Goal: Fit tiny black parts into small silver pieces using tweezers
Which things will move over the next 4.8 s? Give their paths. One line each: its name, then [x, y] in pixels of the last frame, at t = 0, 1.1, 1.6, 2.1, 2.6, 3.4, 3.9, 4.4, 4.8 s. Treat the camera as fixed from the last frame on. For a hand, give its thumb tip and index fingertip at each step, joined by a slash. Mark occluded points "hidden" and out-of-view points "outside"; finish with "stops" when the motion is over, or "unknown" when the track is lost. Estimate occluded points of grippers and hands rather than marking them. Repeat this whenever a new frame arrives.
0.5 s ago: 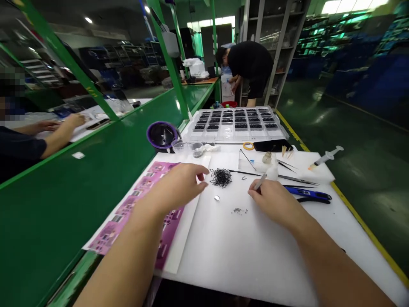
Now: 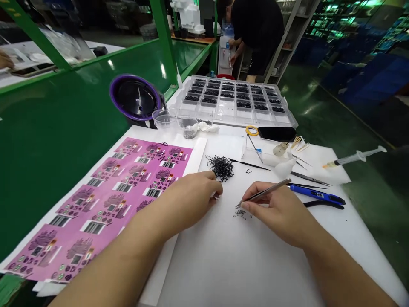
metal tweezers: [263, 193] [262, 197] [262, 196] [261, 196] [268, 194] [284, 197] [282, 195] [283, 195] [269, 193]
small silver piece: [216, 195] [221, 197] [222, 196] [221, 196] [223, 196] [232, 203] [231, 202] [235, 199] [227, 193]
left hand: [213, 198]/[218, 201] [218, 199]/[221, 199] [218, 200]/[221, 199] [219, 200]/[222, 198] [225, 198]/[229, 197] [231, 205]/[246, 207] [234, 204]/[244, 205] [231, 197]/[232, 201] [229, 191]/[234, 198]
right hand: [244, 204]/[244, 206] [247, 207]/[244, 210] [246, 208]/[243, 211] [245, 208]/[242, 210] [247, 205]/[244, 205] [251, 204]/[249, 201] [249, 201]/[245, 197] [254, 202]/[253, 198] [249, 206]/[248, 208]

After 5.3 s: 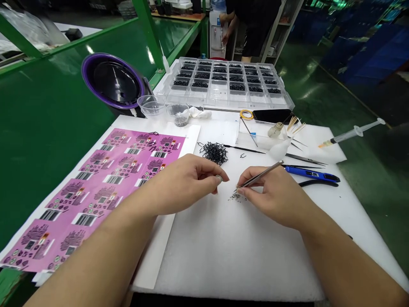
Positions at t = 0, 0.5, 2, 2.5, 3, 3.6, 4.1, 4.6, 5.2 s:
metal tweezers: [258, 177] [258, 178] [264, 173] [283, 180] [283, 181] [291, 187] [279, 167] [259, 174] [254, 184]
small silver piece: [219, 178] [220, 179] [220, 180] [225, 190] [225, 190] [229, 189] [218, 175] [211, 166] [212, 167]
left hand: [221, 179]/[228, 185] [220, 178]/[226, 184] [224, 185]/[229, 184] [225, 195]/[231, 206] [225, 196]/[226, 208] [227, 189]/[231, 204] [216, 173]/[227, 181] [208, 164]/[221, 169] [208, 165]/[223, 171]
right hand: [242, 190]/[239, 193] [241, 190]/[238, 191] [244, 186]/[241, 187] [241, 191]/[245, 184] [242, 192]/[244, 187] [241, 195]/[245, 187] [247, 178]/[245, 175] [240, 185]/[235, 184] [237, 196]/[230, 196]

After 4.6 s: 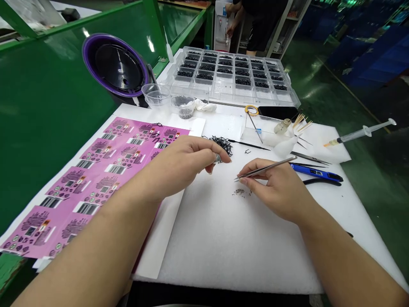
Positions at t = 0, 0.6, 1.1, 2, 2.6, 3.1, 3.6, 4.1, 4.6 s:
metal tweezers: [265, 169] [259, 179] [259, 179] [259, 179] [302, 164] [304, 176] [301, 176] [299, 175] [298, 176]
small silver piece: [217, 159] [219, 159] [219, 160] [220, 162] [227, 172] [235, 183] stops
left hand: [215, 157]/[227, 162] [215, 158]/[229, 165] [216, 159]/[230, 166] [216, 160]/[228, 167] [227, 170]/[237, 181] [237, 182]/[239, 198] stops
right hand: [245, 180]/[241, 179] [242, 191]/[235, 190] [242, 191]/[235, 190] [243, 191]/[236, 191] [255, 176]/[252, 173] [253, 186]/[249, 180] [252, 185]/[247, 180] [251, 185]/[245, 179] [250, 185]/[244, 177]

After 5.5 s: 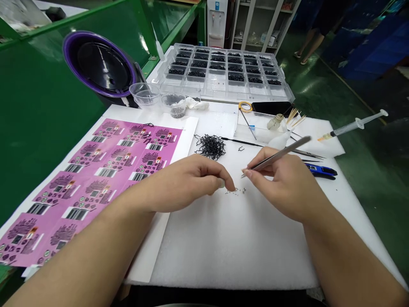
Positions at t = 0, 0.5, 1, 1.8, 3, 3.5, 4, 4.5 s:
metal tweezers: [277, 157] [263, 165] [263, 166] [262, 166] [296, 182] [294, 184] [294, 185] [299, 189]
small silver piece: [221, 178] [219, 176] [218, 176] [218, 175] [223, 187] stops
left hand: [222, 184]/[235, 194] [219, 180]/[229, 186] [218, 179]/[228, 185] [219, 179]/[228, 185] [223, 196]/[226, 205] [223, 194]/[223, 205] [223, 193]/[225, 204] [227, 190]/[231, 201]
right hand: [247, 173]/[248, 173] [248, 182]/[245, 185] [249, 183]/[245, 185] [249, 184]/[243, 187] [243, 193]/[238, 185] stops

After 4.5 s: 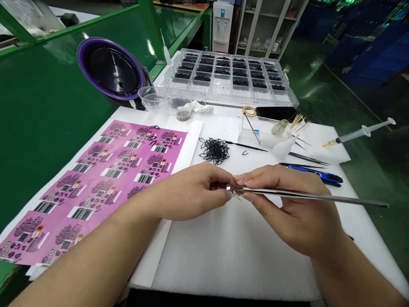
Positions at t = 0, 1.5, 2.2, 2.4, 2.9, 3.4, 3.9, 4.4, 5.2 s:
metal tweezers: [307, 196] [267, 179] [266, 178] [267, 178] [266, 179] [275, 174] [266, 179] [265, 180] [303, 172]
small silver piece: [229, 189] [223, 182] [223, 182] [223, 183] [223, 183] [224, 180] [223, 180] [223, 180] [232, 185]
left hand: [232, 195]/[236, 205] [223, 188]/[232, 190] [222, 188]/[231, 190] [224, 188]/[232, 190] [224, 189]/[233, 191] [225, 184]/[235, 189] [227, 186]/[235, 189] [226, 186]/[235, 189] [241, 193]/[243, 194]
right hand: [248, 197]/[244, 192] [255, 192]/[245, 193] [253, 191]/[245, 192] [254, 192]/[245, 193] [254, 193]/[245, 194] [255, 190]/[247, 190] [254, 193]/[243, 194] [251, 193]/[243, 194] [252, 186]/[255, 180]

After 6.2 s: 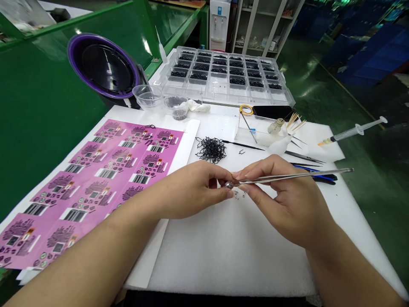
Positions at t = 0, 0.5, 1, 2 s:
metal tweezers: [291, 177] [287, 173] [300, 184] [286, 175]
left hand: [236, 192]/[238, 196] [234, 191]/[238, 198] [232, 186]/[240, 197] [228, 192]/[235, 205]

